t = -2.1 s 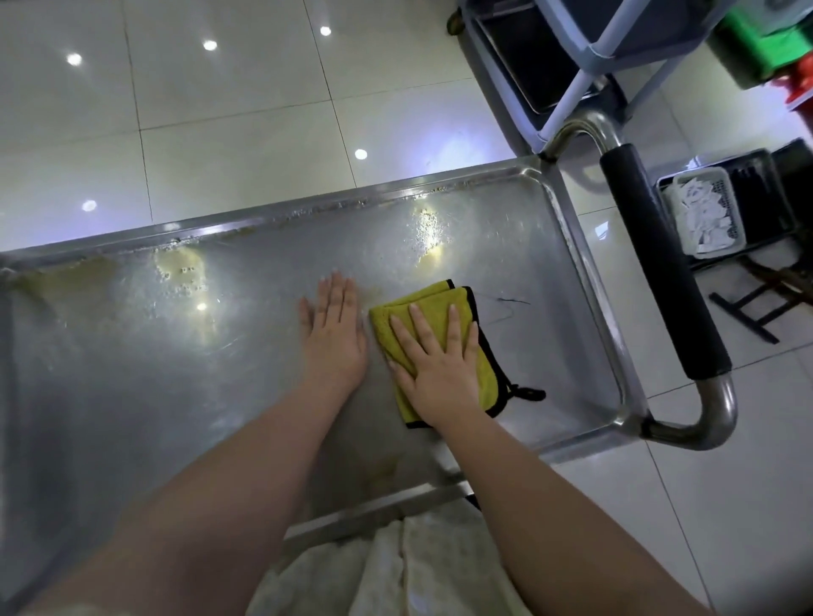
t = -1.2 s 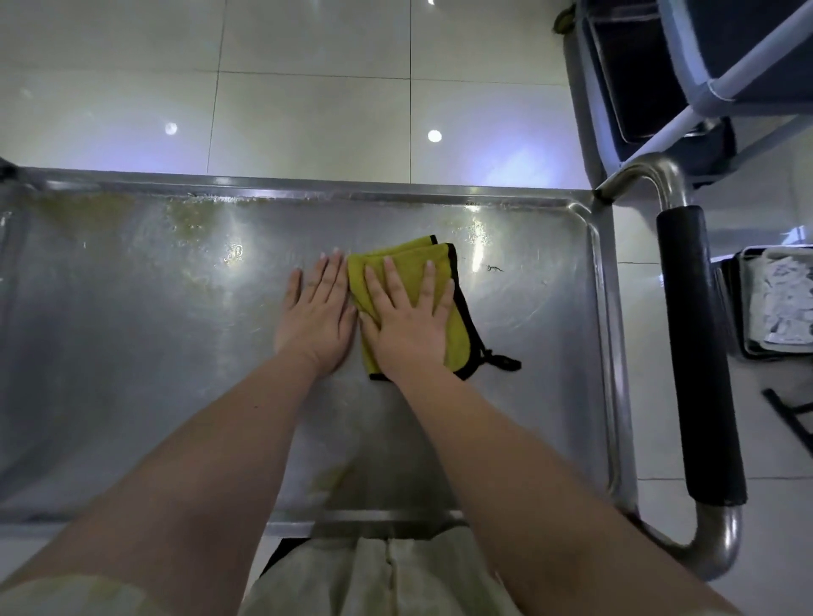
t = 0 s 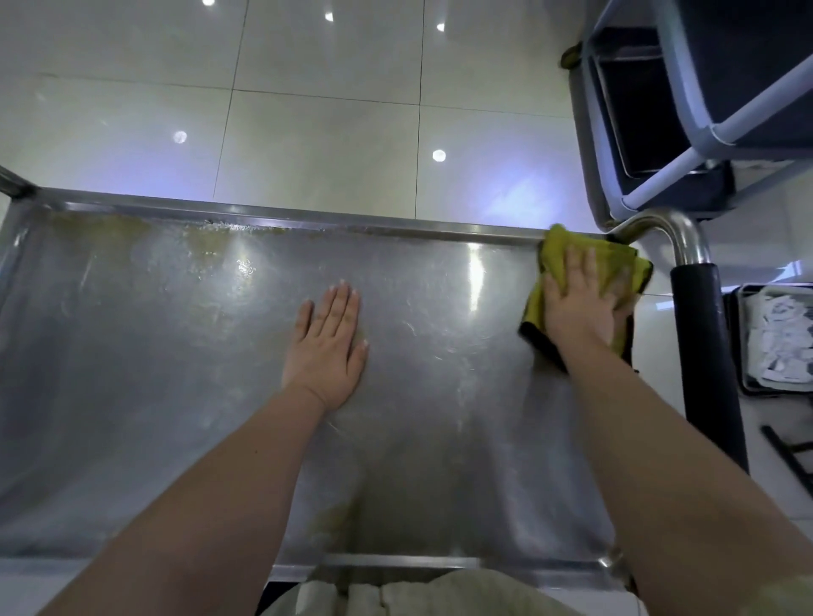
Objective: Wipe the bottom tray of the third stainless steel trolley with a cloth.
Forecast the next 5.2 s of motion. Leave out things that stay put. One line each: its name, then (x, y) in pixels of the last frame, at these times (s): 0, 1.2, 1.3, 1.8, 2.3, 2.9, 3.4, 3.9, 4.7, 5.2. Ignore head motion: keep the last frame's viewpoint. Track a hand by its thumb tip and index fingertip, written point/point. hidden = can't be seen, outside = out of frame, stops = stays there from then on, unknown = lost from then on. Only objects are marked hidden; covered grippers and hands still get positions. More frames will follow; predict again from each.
yellow cloth with black trim: (586, 295) (413, 520) (423, 483) (479, 319) (485, 510) (561, 375) (478, 535) (399, 524) (241, 516) (354, 477)
left hand: (362, 337)/(351, 290) (347, 356)/(347, 311) (348, 358)/(346, 313) (363, 359)/(363, 311) (364, 368)/(363, 319) (367, 361)/(367, 311) (363, 371)/(362, 321) (216, 430)/(237, 375) (163, 436)/(181, 385) (165, 432)/(180, 384)
right hand: (547, 275)/(572, 249) (364, 533)/(373, 478) (376, 489)/(384, 438) (437, 306)/(460, 268) (440, 498)/(457, 451) (523, 356)/(551, 321) (431, 514)/(457, 470) (359, 501)/(389, 459) (197, 511)/(216, 462) (316, 442)/(355, 409)

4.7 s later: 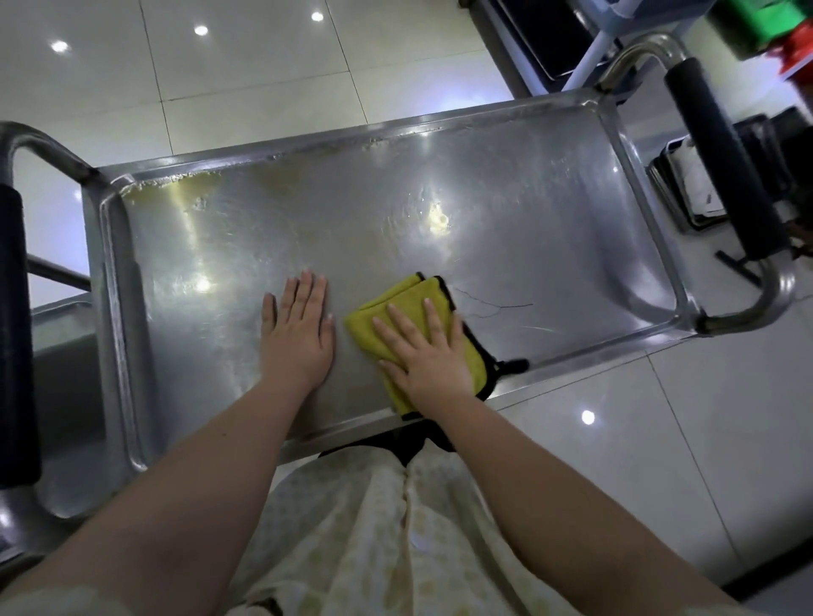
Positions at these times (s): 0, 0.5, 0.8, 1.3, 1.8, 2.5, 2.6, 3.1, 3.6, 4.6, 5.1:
yellow cloth with black trim: (419, 343) (487, 294) (378, 314) (497, 236) (430, 243) (437, 200) (376, 208) (439, 174) (277, 179) (350, 184) (381, 363)
left hand: (326, 313)/(317, 277) (323, 313)/(315, 279) (316, 316)/(305, 283) (313, 288)/(302, 257) (284, 260)/(270, 227) (278, 257)/(263, 226) (276, 258)/(261, 228) (278, 260)/(261, 228) (268, 259)/(238, 227) (285, 257)/(268, 225) (280, 257)/(273, 225)
right hand: (383, 353)/(382, 312) (447, 280)/(466, 247) (333, 323)/(335, 279) (460, 220)/(477, 191) (391, 231)/(408, 197) (397, 190)/(413, 158) (332, 206)/(339, 170) (406, 162)/(419, 135) (234, 189)/(230, 155) (312, 187)/(312, 156) (354, 399)/(334, 360)

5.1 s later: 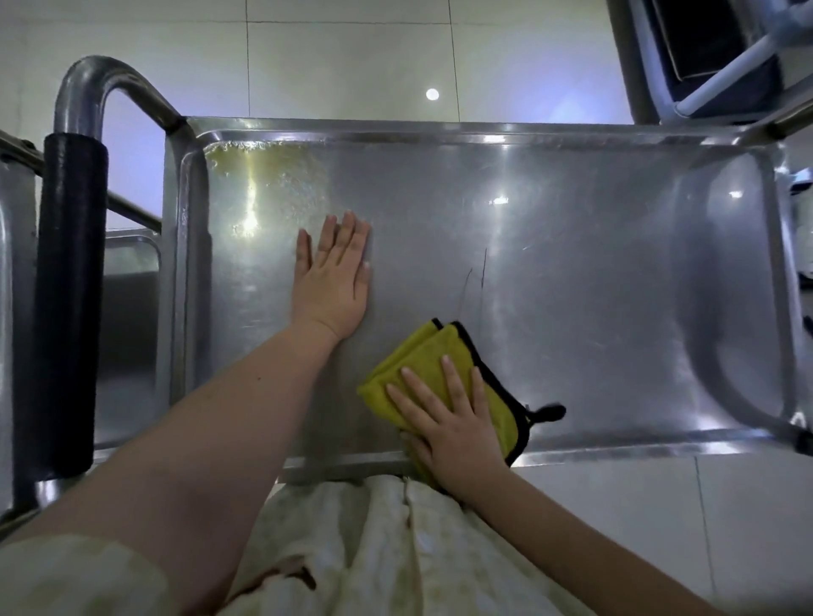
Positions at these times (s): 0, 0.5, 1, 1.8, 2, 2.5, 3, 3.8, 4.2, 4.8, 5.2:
yellow cloth with black trim: (442, 399) (497, 189) (531, 410) (576, 357) (584, 403) (397, 398) (323, 387) (283, 396) (223, 414) (326, 298) (364, 290)
left hand: (362, 261)/(360, 221) (384, 277)/(371, 227) (397, 279)/(384, 233) (426, 296)/(412, 247) (427, 298)/(413, 251) (348, 343)/(348, 305) (374, 390)/(346, 330) (338, 397)/(312, 337) (281, 406)/(252, 351) (388, 304)/(370, 252) (412, 306)/(403, 249)
right hand: (406, 430)/(394, 384) (456, 180)/(470, 142) (486, 419)/(489, 377) (538, 359)/(548, 316) (541, 398)/(553, 358) (342, 400)/(349, 348) (462, 372)/(473, 333) (463, 376)/(471, 334) (417, 356)/(426, 313) (416, 352)/(427, 309) (433, 278)/(435, 243)

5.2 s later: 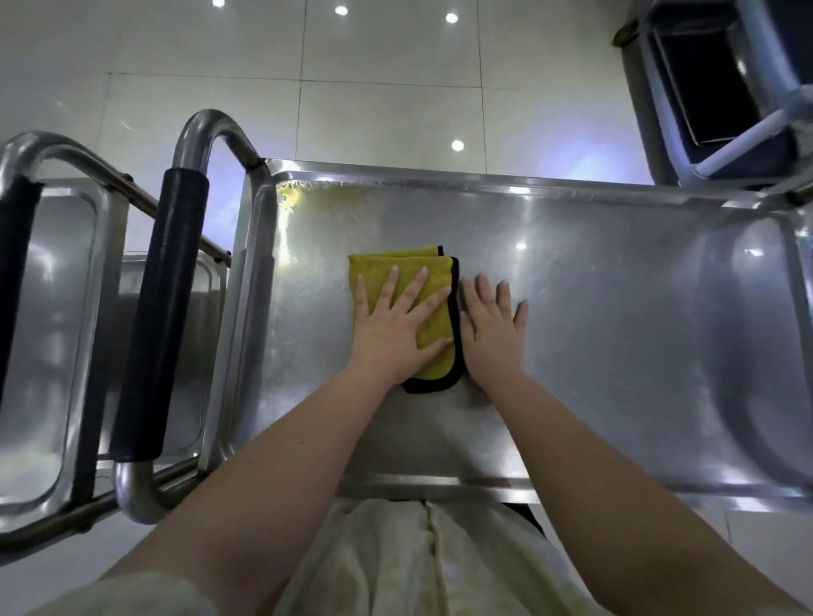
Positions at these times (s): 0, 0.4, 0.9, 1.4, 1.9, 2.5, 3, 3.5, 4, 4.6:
yellow cloth with black trim: (406, 318) (284, 275) (428, 269) (300, 227) (397, 224) (298, 242) (301, 428) (405, 229) (422, 425) (474, 211)
left hand: (450, 334)/(444, 282) (338, 277)/(315, 231) (469, 292)/(472, 239) (346, 236)/(329, 188) (448, 241)/(439, 193) (350, 249)/(326, 199) (355, 440)/(339, 380) (454, 243)/(442, 196) (468, 458)/(466, 392) (523, 225)/(512, 178)
right hand: (469, 310)/(471, 279) (458, 309)/(465, 274) (488, 279)/(484, 257) (475, 273)/(482, 242) (474, 275)/(480, 245) (475, 273)/(481, 241) (473, 276)/(480, 244) (484, 276)/(484, 241) (467, 286)/(482, 246) (531, 290)/(544, 251)

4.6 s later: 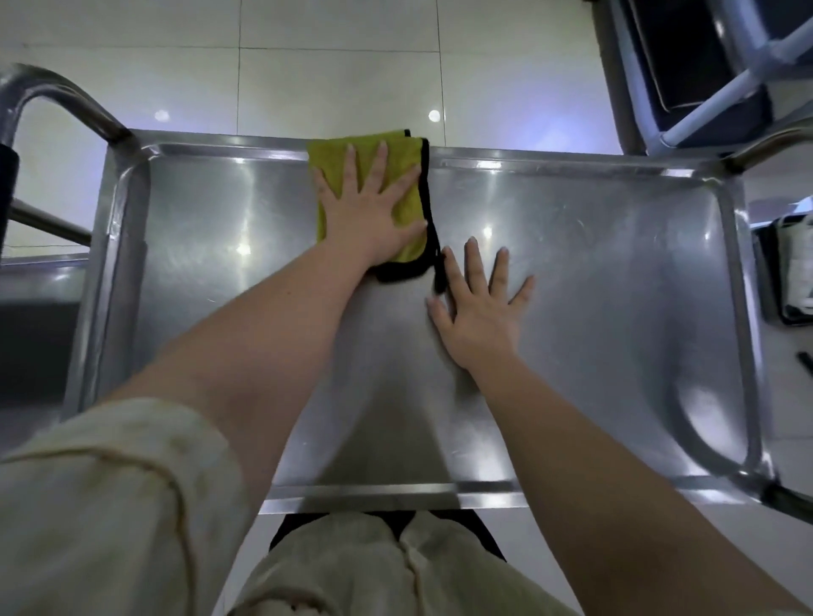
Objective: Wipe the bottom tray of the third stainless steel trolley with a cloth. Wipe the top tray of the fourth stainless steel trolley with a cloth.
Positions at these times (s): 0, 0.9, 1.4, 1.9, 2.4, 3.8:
yellow cloth with black trim: (371, 205) (415, 437) (410, 441) (396, 537) outside (585, 397)
left hand: (426, 219)/(413, 164) (412, 436)/(403, 393) (388, 462)/(361, 454) (323, 543)/(316, 528) outside (471, 361)/(468, 332)
right hand: (434, 294)/(451, 248) (426, 350)/(420, 325) (422, 402)/(421, 378) (466, 515)/(470, 522) outside (562, 387)/(590, 364)

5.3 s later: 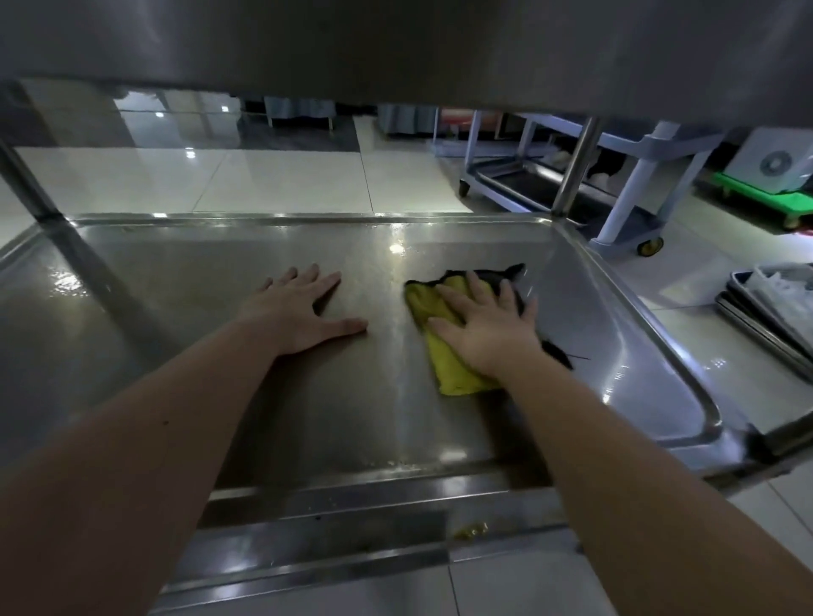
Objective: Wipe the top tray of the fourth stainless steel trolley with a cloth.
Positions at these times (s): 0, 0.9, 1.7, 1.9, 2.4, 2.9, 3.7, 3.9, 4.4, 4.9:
yellow cloth with black trim: (473, 330) (486, 285) (543, 325) (603, 361) (412, 427) (288, 395) (211, 409) (110, 417) (275, 399) (36, 409)
left hand: (367, 320)/(338, 269) (365, 330)/(324, 268) (365, 327)/(326, 265) (369, 332)/(326, 270) (376, 353)/(370, 305) (348, 401)/(340, 346) (287, 417)/(277, 357) (187, 414)/(186, 357) (349, 406)/(342, 348) (133, 392)/(126, 343)
right hand: (431, 314)/(439, 281) (458, 269)/(462, 246) (512, 308)/(517, 282) (560, 338)/(568, 310) (457, 362)/(453, 324) (440, 399)/(445, 353) (445, 400)/(445, 356) (406, 382)/(414, 346) (354, 354)/(353, 331) (337, 366)/(339, 328)

